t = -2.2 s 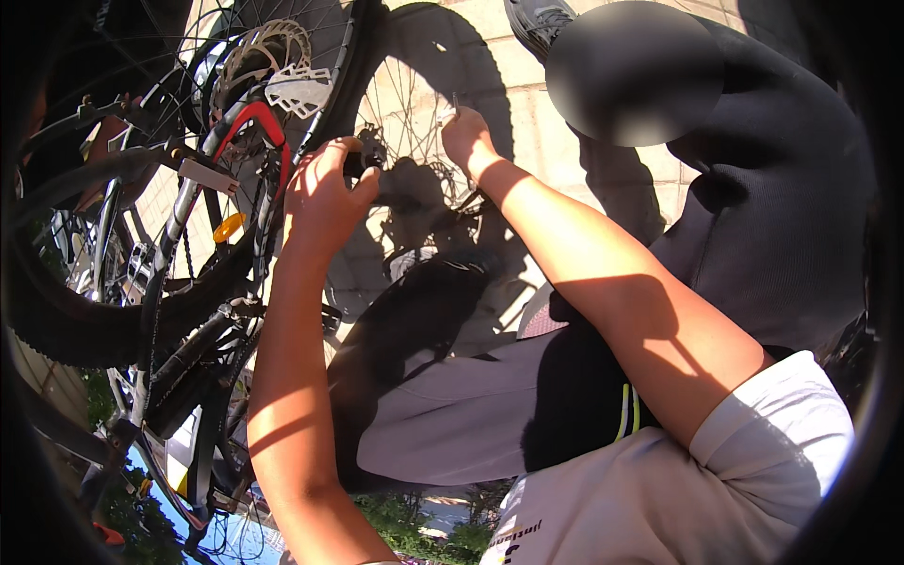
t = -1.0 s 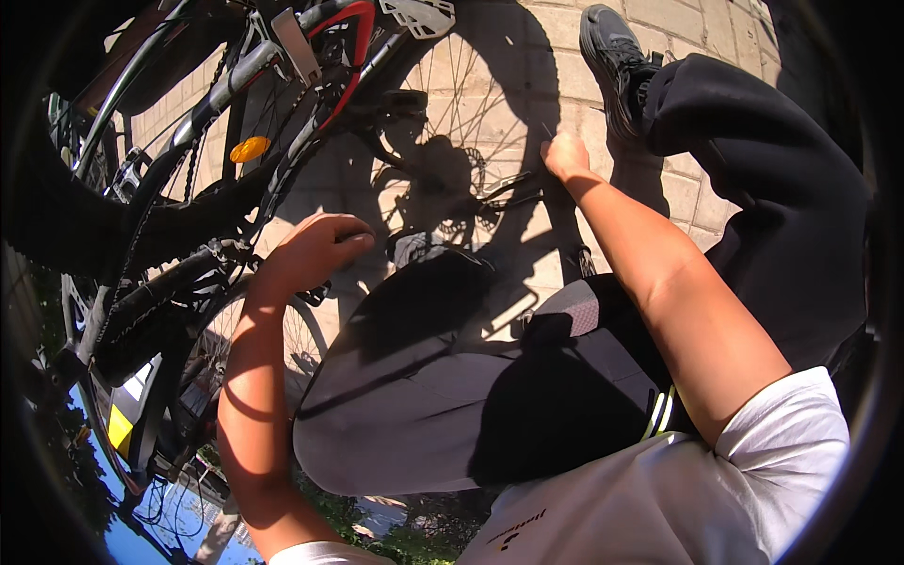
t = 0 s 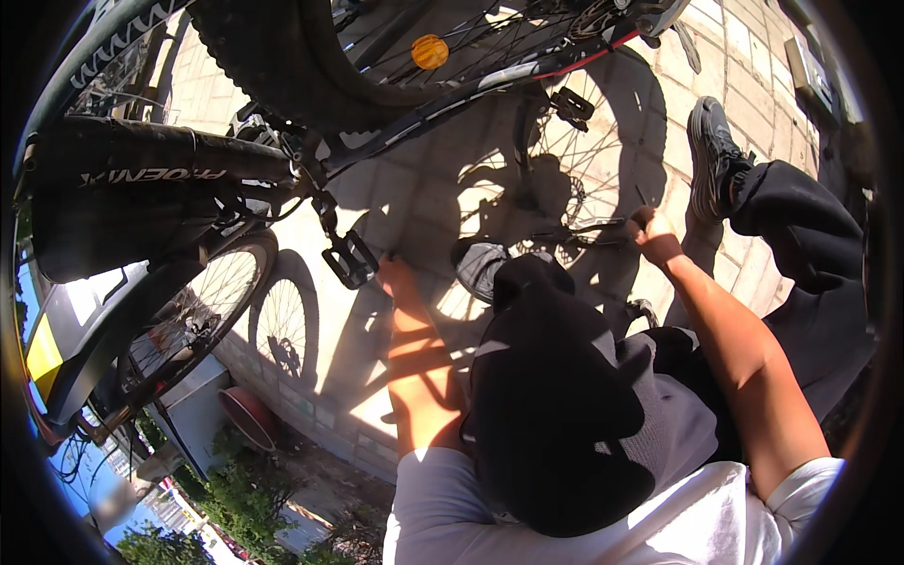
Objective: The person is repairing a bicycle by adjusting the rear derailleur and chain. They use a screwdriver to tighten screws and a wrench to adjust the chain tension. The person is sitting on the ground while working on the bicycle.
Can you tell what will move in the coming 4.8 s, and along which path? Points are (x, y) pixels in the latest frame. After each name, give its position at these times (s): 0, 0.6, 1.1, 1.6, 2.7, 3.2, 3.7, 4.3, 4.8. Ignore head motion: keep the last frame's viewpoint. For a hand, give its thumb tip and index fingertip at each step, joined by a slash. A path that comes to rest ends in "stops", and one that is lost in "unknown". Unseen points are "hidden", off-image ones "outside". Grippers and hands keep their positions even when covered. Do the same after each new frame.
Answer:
L-shaped metal hex key: (646, 203) (654, 232) stops
black disc brake caliper with cable: (571, 107) (571, 107) (571, 107) (571, 107) (578, 101) (624, 144) (592, 221) (586, 215) (587, 211)
left hand: (399, 258)/(390, 261) (456, 245)/(447, 241) (539, 213)/(531, 178) (534, 203)/(527, 173) (640, 294)/(618, 241) (573, 210)/(536, 188) (544, 215)/(549, 196) (523, 204)/(524, 193) (520, 208)/(529, 196)
right hand: (630, 224)/(633, 221) (584, 227)/(588, 231) (552, 197)/(547, 206) (617, 164)/(619, 171) (552, 91)/(538, 85) (592, 128)/(580, 135) (580, 221)/(560, 182) (587, 192)/(565, 180) (587, 187)/(562, 176)

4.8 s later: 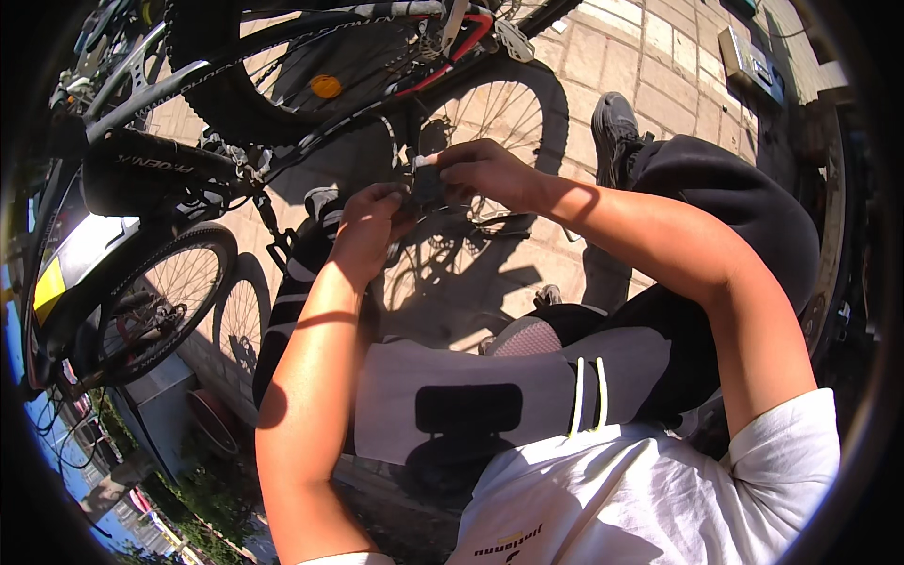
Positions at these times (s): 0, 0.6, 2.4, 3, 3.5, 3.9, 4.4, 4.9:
L-shaped metal hex key: (566, 232) (566, 232) (566, 232) (566, 232) (566, 232) (566, 232) (552, 202) (543, 181)
left hand: (396, 194)/(406, 186) (409, 191)/(423, 176) (409, 159)/(434, 165) (402, 167)/(429, 172) (407, 159)/(433, 165) (403, 166)/(432, 168) (403, 171)/(426, 164) (403, 154)/(429, 151)
right hand: (445, 172)/(431, 168) (423, 169)/(434, 180) (499, 202)/(510, 208) (505, 221)/(503, 220) (506, 238)/(505, 232) (543, 169)/(545, 156) (561, 217)/(565, 209) (550, 175)/(549, 175)

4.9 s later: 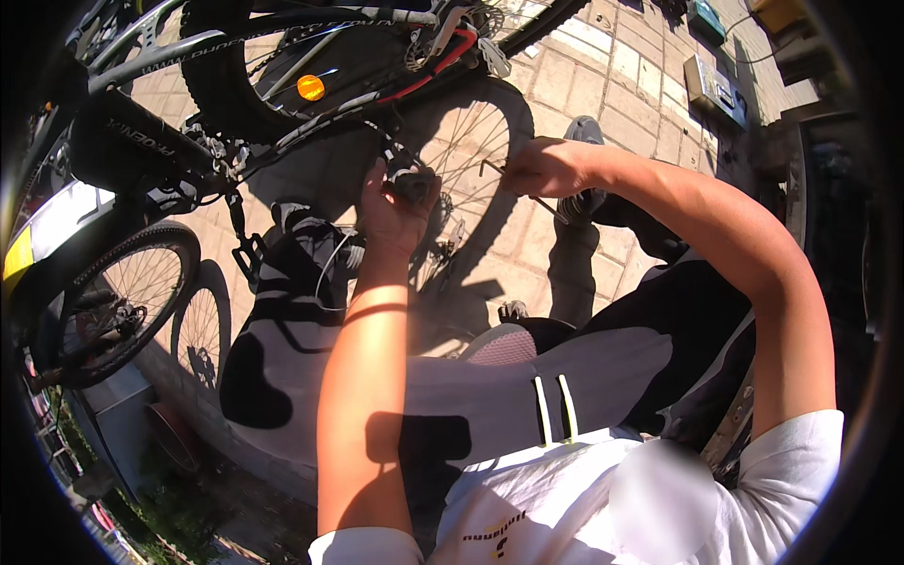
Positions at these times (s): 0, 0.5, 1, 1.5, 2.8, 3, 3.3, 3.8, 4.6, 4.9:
L-shaped metal hex key: (517, 184) (304, 350) (244, 300) (383, 219) (322, 222) (351, 166) (403, 129) (581, 173) (582, 190) (582, 194)
black disc brake caliper with cable: (408, 181) (411, 179) (413, 180) (413, 182) (393, 200) (372, 197) (378, 192) (368, 207) (374, 206) (376, 206)
left hand: (378, 162)/(403, 160) (387, 159)/(409, 154) (391, 157)/(409, 154) (395, 163)/(407, 157) (377, 178)/(400, 178) (351, 183)/(385, 168) (359, 186)/(397, 163) (350, 198)/(383, 178) (354, 193)/(387, 179) (356, 191)/(389, 178)
right hand: (518, 186)/(516, 187) (467, 176)/(468, 176) (469, 186)/(476, 183) (443, 182)/(452, 166) (403, 186)/(417, 175) (384, 153)/(402, 160) (448, 162)/(462, 175) (559, 188)/(552, 201) (551, 207)/(542, 211) (548, 211)/(538, 213)

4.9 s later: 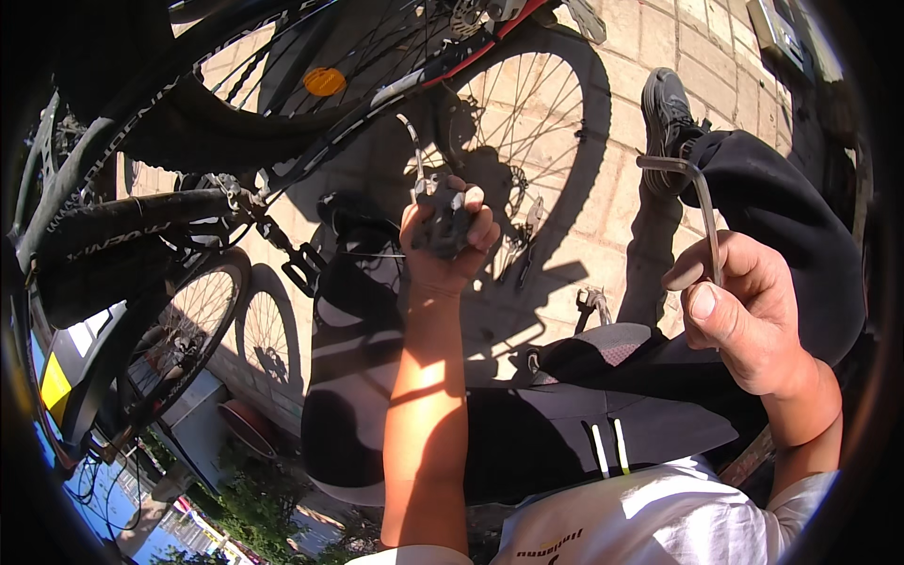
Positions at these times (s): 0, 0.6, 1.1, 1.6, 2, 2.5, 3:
L-shaped metal hex key: (708, 220) (700, 226) (678, 224) (632, 213) (574, 213) (561, 223) (554, 245)
black disc brake caliper with cable: (444, 220) (460, 212) (477, 201) (476, 199) (485, 189) stops
left hand: (415, 203)/(456, 183) (433, 191)/(464, 173) (456, 173)/(471, 178) (445, 169)/(464, 170) (464, 163)/(484, 165) (472, 168)/(482, 168) (472, 168)/(466, 146)
right hand: (694, 299)/(677, 289) (690, 304)/(673, 294) (669, 292)/(654, 289) (636, 266)/(635, 287) (580, 231)/(573, 259) (555, 222)/(547, 257) (541, 225)/(532, 257)

